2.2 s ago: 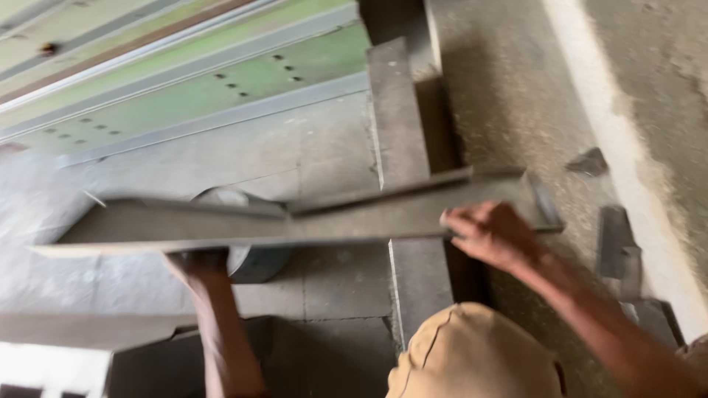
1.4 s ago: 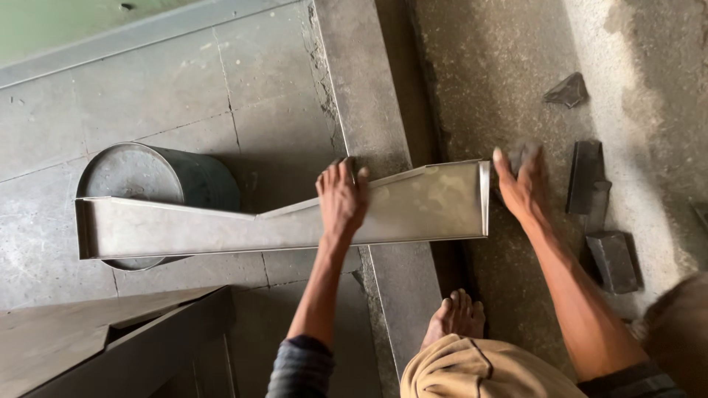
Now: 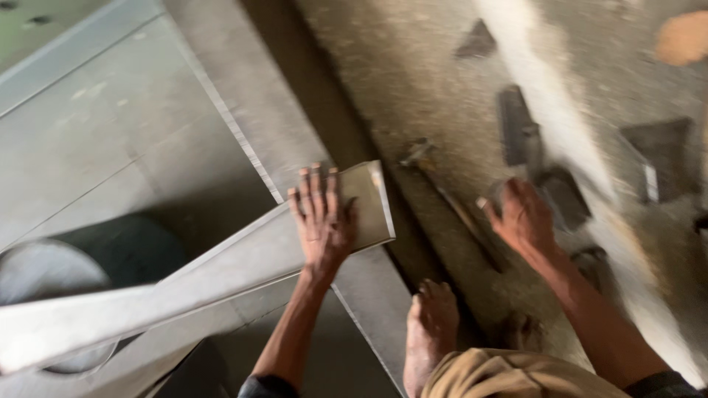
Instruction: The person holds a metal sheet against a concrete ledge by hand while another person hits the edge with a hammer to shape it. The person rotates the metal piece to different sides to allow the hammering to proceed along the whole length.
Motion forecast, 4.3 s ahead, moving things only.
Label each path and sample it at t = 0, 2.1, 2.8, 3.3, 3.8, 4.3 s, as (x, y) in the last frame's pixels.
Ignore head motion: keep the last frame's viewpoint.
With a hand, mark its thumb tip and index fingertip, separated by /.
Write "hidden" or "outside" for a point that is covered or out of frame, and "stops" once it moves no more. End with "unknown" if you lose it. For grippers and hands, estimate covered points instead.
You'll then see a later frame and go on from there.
long tapered metal sheet with folded edges: (205, 282) hidden (199, 296) (188, 290) (192, 284) (207, 281)
small flat rectangular steel block: hidden hidden (383, 223) (316, 209) (321, 199) (312, 212)
right hand: (492, 211)/(498, 194) outside (434, 216)/(424, 204) (378, 207)/(380, 189) (375, 201)/(378, 181) (378, 201)/(382, 182)

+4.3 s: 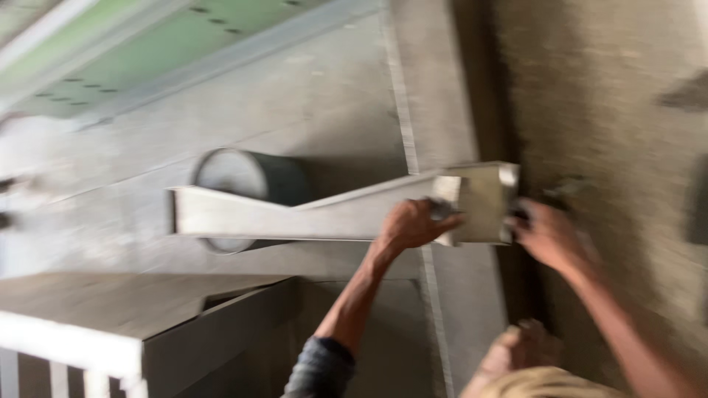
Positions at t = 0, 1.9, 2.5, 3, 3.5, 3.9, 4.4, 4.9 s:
long tapered metal sheet with folded edges: (345, 219) hidden hidden (333, 218) (331, 202) (356, 199) (342, 211) (319, 220)
small flat rectangular steel block: (446, 205) hidden hidden (474, 192) (477, 192) (480, 190) (472, 224) (470, 228)

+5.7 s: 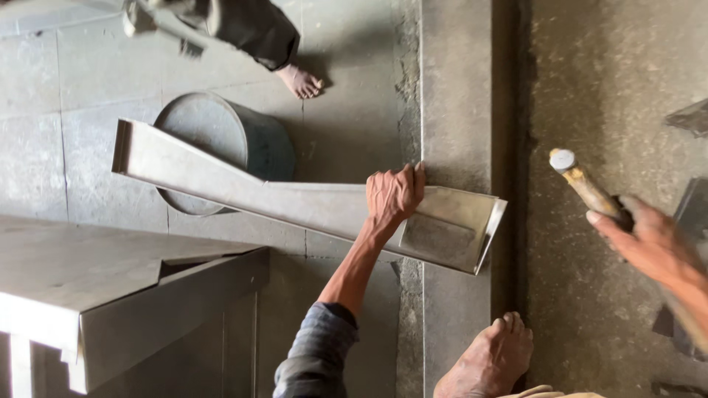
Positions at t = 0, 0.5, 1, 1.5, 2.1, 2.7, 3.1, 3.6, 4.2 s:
long tapered metal sheet with folded edges: (308, 206) (300, 199) (296, 202) (291, 197) (289, 198) (294, 187) (285, 188) (298, 192) (310, 191)
hammer with yellowish wooden handle: (608, 210) (537, 219) (503, 211) (503, 198) (517, 211) (545, 209) (570, 187) (574, 194) (611, 258)
small flat rectangular steel block: (439, 237) (439, 237) (439, 237) (439, 237) (439, 237) (439, 237) (439, 237) (439, 237) (455, 210)
left hand: (418, 164)/(409, 181) (398, 132)/(396, 155) (401, 141)/(394, 157) (398, 144)/(391, 154) (401, 143)/(395, 152) (410, 138)/(401, 149) (402, 135)/(392, 153) (408, 136)/(395, 147) (450, 234)/(449, 185)
right hand: (593, 219)/(612, 218) (544, 236)/(551, 211) (510, 227)/(504, 195) (499, 195)/(491, 162) (515, 216)/(509, 184) (572, 213)/(512, 206) (588, 216)/(552, 195) (564, 207)/(568, 176) (609, 259)/(613, 235)

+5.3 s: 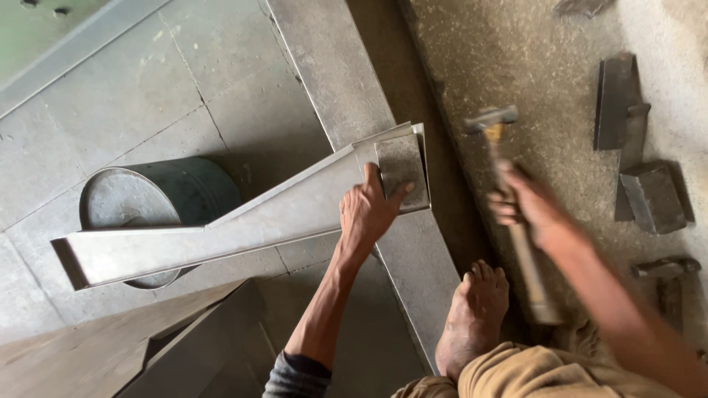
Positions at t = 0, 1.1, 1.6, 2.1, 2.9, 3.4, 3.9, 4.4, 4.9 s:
long tapered metal sheet with folded edges: (249, 224) (256, 219) (263, 232) (276, 242) (292, 243) (297, 237) (299, 239) (297, 246) (289, 241)
hammer with yellowish wooden handle: (511, 205) (501, 202) (510, 167) (520, 185) (488, 217) (482, 194) (530, 168) (465, 205) (514, 180)
small flat rectangular steel block: (402, 171) (384, 159) (380, 173) (390, 189) (411, 181) (406, 181) (405, 186) (405, 186) (401, 180)
left hand: (406, 189)/(377, 181) (394, 167)/(369, 172) (385, 177)/(366, 176) (396, 190)/(373, 188) (418, 182)/(396, 176) (411, 186)/(393, 174) (407, 189)/(389, 177) (403, 189)/(384, 176) (400, 189)/(379, 181)
right hand: (503, 167)/(492, 172) (503, 162)/(496, 171) (497, 169)/(518, 145) (504, 184)/(524, 157) (487, 212)/(500, 190) (480, 194)/(487, 160) (505, 178)/(523, 157) (472, 203)/(488, 179) (483, 193)/(502, 166)

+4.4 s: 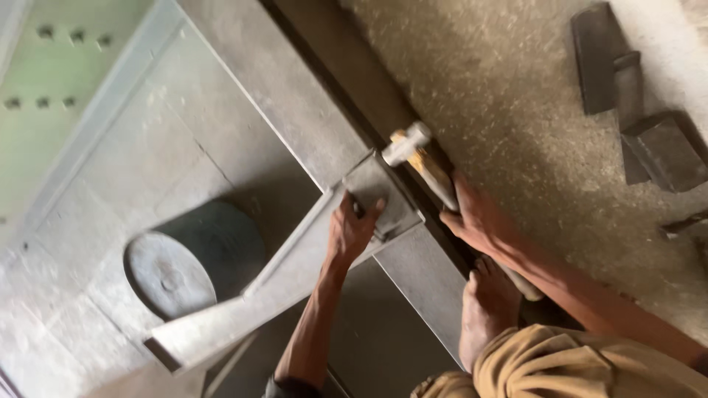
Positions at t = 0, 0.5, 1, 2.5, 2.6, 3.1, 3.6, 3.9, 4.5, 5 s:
long tapered metal sheet with folded edges: (288, 276) (282, 271) (284, 273) (250, 237) (252, 237) (241, 242) (238, 255) (247, 250) (236, 276) (217, 265)
hammer with yellowish wooden handle: (451, 199) (497, 164) (468, 211) (578, 192) (579, 191) (575, 182) (586, 185) stops
small flat rectangular steel block: (382, 197) (378, 190) (379, 190) (375, 152) (375, 152) (365, 138) (365, 141) (335, 110) (363, 142) (586, 98)
left hand: (379, 200)/(362, 188) (378, 199)/(360, 193) (380, 191)/(361, 181) (335, 191)/(325, 167) (359, 196)/(333, 161) (374, 185)/(356, 144) (382, 182)/(375, 107) (358, 134)/(362, 98) (372, 154)/(369, 127) (310, 145)/(297, 133)
right hand: (455, 198)/(467, 170) (462, 188)/(477, 155) (463, 204)/(479, 166) (549, 200)/(566, 185) (554, 200)/(574, 186) (518, 168)/(516, 149) (474, 190)/(473, 174) (507, 174)/(505, 161) (458, 202)/(472, 152) (540, 178)/(576, 181)

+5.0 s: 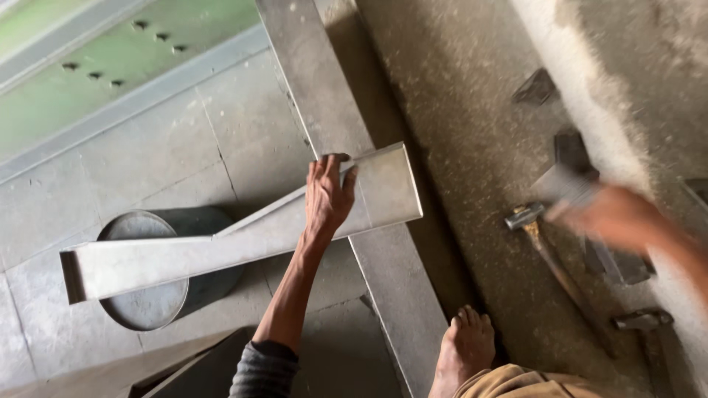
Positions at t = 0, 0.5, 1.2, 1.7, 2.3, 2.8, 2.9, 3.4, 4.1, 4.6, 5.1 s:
long tapered metal sheet with folded edges: (252, 238) (245, 231) (239, 218) (233, 224) (235, 223) (223, 235) (224, 244) (222, 244) (232, 237) (238, 226) (231, 235)
hammer with yellowish wooden handle: (555, 269) (557, 270) (472, 197) (458, 195) (434, 215) (448, 208) (461, 204) (473, 209) (483, 187) (478, 206) (462, 253)
left hand: (354, 167)/(346, 156) (351, 151)/(328, 129) (330, 135)/(301, 118) (338, 158)/(311, 136) (339, 160)/(315, 141) (348, 185)/(323, 162) (353, 196)/(326, 170) (359, 207)/(335, 178) (348, 183)/(321, 161) (330, 143)/(304, 132) (328, 134)/(303, 121)
right hand: (526, 245)/(553, 254) (542, 269)/(563, 249) (458, 200)/(466, 168) (445, 192)/(446, 166) (434, 190)/(433, 185) (459, 221)/(440, 194) (464, 210)/(447, 185) (470, 206)/(456, 188) (472, 176)/(478, 151) (466, 198)/(478, 168) (448, 236)/(453, 209)

